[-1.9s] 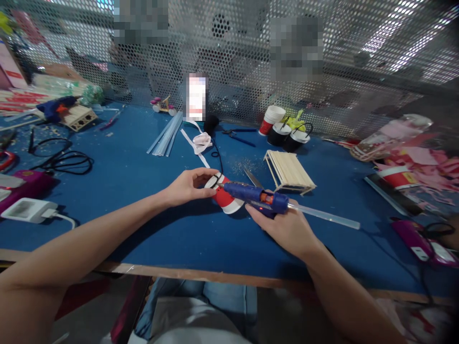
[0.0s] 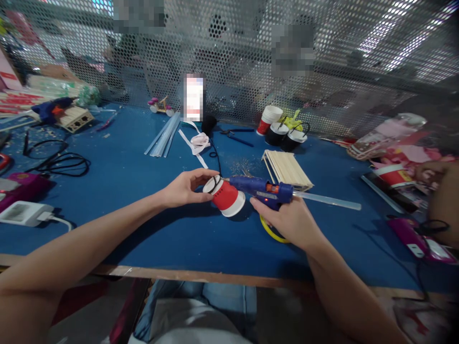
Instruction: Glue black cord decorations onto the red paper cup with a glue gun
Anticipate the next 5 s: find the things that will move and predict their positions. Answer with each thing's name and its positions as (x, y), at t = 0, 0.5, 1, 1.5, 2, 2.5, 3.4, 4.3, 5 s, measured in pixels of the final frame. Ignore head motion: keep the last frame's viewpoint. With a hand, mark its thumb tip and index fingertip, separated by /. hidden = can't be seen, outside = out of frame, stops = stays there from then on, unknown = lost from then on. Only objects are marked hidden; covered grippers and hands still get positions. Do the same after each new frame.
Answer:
red paper cup: (225, 197) (226, 198) (225, 197) (223, 199) (226, 196) (224, 193) (226, 203) (227, 210) (228, 212)
blue hot glue gun: (268, 191) (271, 193) (269, 197) (262, 200) (267, 189) (296, 147) (291, 166) stops
black cord: (217, 180) (218, 181) (216, 181) (216, 180) (217, 180) (217, 177) (225, 186) (233, 183) (234, 186)
left hand: (214, 199)/(221, 177) (214, 200)/(222, 177) (214, 199)/(221, 176) (214, 198)/(220, 176) (214, 199)/(221, 176) (213, 195)/(218, 173) (215, 206)/(224, 167) (217, 203)/(224, 182) (218, 208)/(226, 185)
right hand: (261, 204)/(250, 200) (259, 202)/(249, 201) (259, 206)/(250, 203) (255, 210)/(246, 208) (261, 200)/(249, 198) (289, 153)/(295, 164) (216, 174)/(219, 188) (250, 167)/(250, 172) (248, 166)/(249, 173)

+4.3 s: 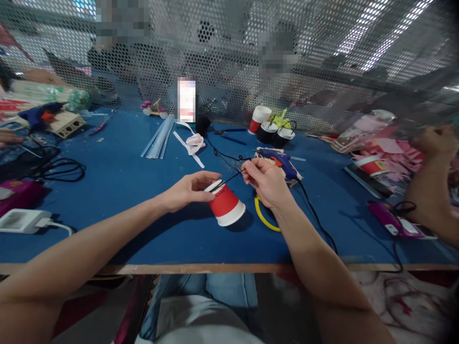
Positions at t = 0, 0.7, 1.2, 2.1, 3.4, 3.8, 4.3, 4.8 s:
red paper cup: (225, 204) (226, 206) (227, 206) (231, 210) (225, 196) (225, 194) (227, 185) (225, 184)
black cord: (229, 179) (231, 181) (229, 182) (226, 188) (217, 184) (215, 182) (217, 176) (216, 176)
left hand: (216, 198)/(221, 179) (218, 203)/(223, 181) (218, 204)/(225, 181) (218, 209)/(230, 182) (215, 198)/(219, 181) (214, 197)/(215, 174) (214, 189)/(210, 184) (211, 185)/(209, 187)
right hand: (245, 162)/(245, 168) (243, 162)/(244, 169) (238, 165)/(240, 172) (223, 177)/(227, 184) (221, 201)/(217, 173) (218, 200)/(217, 176) (218, 194)/(221, 171) (216, 193)/(220, 171)

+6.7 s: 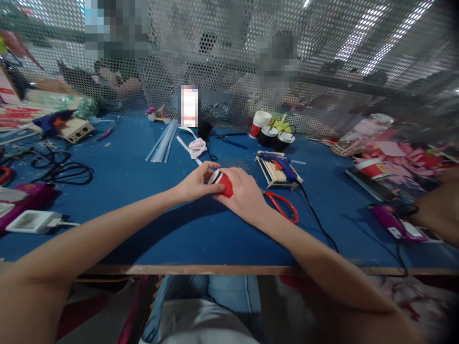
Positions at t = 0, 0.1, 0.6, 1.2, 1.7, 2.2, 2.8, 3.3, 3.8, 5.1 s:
red paper cup: (224, 184) (226, 184) (227, 189) (230, 201) (231, 204) (225, 197) (224, 196) (222, 191) stops
blue hot glue gun: (282, 163) (282, 163) (282, 163) (282, 163) (280, 161) (279, 160) (283, 149) (265, 184) hidden (257, 200)
black cord: (217, 176) (219, 175) (219, 179) (227, 183) (224, 189) (220, 184) (218, 184) (214, 179) stops
left hand: (225, 187)/(221, 168) (226, 188)/(223, 168) (222, 192)/(224, 168) (223, 206)/(228, 167) (223, 210)/(229, 184) (218, 203)/(224, 178) (217, 202)/(222, 178) (214, 196)/(218, 174) stops
right hand: (216, 195)/(220, 172) (217, 194)/(221, 173) (218, 197)/(223, 170) (249, 154)/(226, 170) (263, 146)/(258, 156) (280, 170)/(281, 171) (270, 163)/(273, 168) (249, 191)/(251, 197) unknown

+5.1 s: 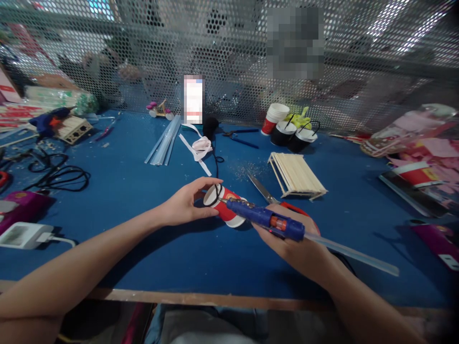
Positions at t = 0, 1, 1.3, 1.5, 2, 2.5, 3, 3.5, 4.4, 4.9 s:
blue hot glue gun: (271, 221) (275, 218) (274, 217) (273, 220) (272, 222) (278, 216) (276, 218) (278, 216) (280, 213) (279, 217)
right hand: (260, 220)/(258, 224) (271, 222)/(252, 225) (269, 220)/(252, 227) (263, 222)/(252, 230) (257, 224)/(255, 226) (275, 219)/(255, 224) (276, 220)/(256, 223) (278, 219)/(257, 221) (280, 220)/(256, 219) (276, 222)/(258, 223)

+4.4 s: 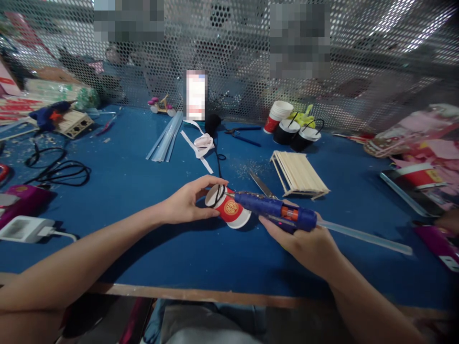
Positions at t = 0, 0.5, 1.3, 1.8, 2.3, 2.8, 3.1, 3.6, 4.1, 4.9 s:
blue hot glue gun: (283, 211) (282, 215) (282, 214) (277, 219) (276, 220) (280, 211) (277, 218) (274, 220) (272, 223) (304, 175)
right hand: (283, 219)/(259, 217) (279, 220)/(260, 221) (278, 216)/(260, 221) (266, 221)/(259, 227) (263, 223)/(261, 230) (278, 216)/(256, 219) (266, 220)/(257, 225) (262, 223)/(260, 229) (259, 226)/(260, 228) (287, 185)/(290, 188)

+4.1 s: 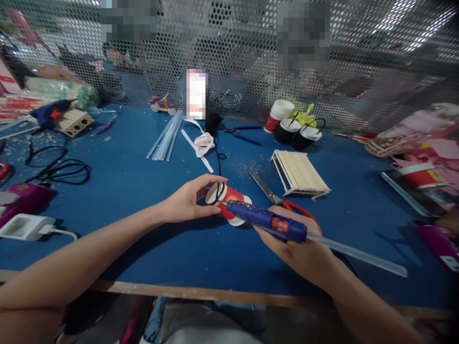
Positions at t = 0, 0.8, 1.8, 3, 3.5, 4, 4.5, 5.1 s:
red paper cup: (227, 204) (230, 205) (231, 211) (237, 222) (237, 220) (235, 217) (231, 220) (231, 220)
blue hot glue gun: (273, 222) (305, 174) (315, 180) stops
black cord: (219, 189) (219, 190) (224, 193) (234, 199) (234, 196) stops
left hand: (221, 210)/(228, 182) (221, 213)/(228, 182) (221, 219)/(233, 178) (227, 228)/(236, 183) (227, 227)/(238, 184) (226, 224)/(236, 183) (231, 231)/(234, 189) (225, 231)/(235, 185)
right hand: (259, 225)/(260, 227) (288, 184)/(291, 187) (261, 177)/(253, 186) (241, 185)/(243, 188) (236, 188)/(239, 192) (236, 187)/(238, 191) (235, 193)/(236, 196) (237, 195)/(238, 199)

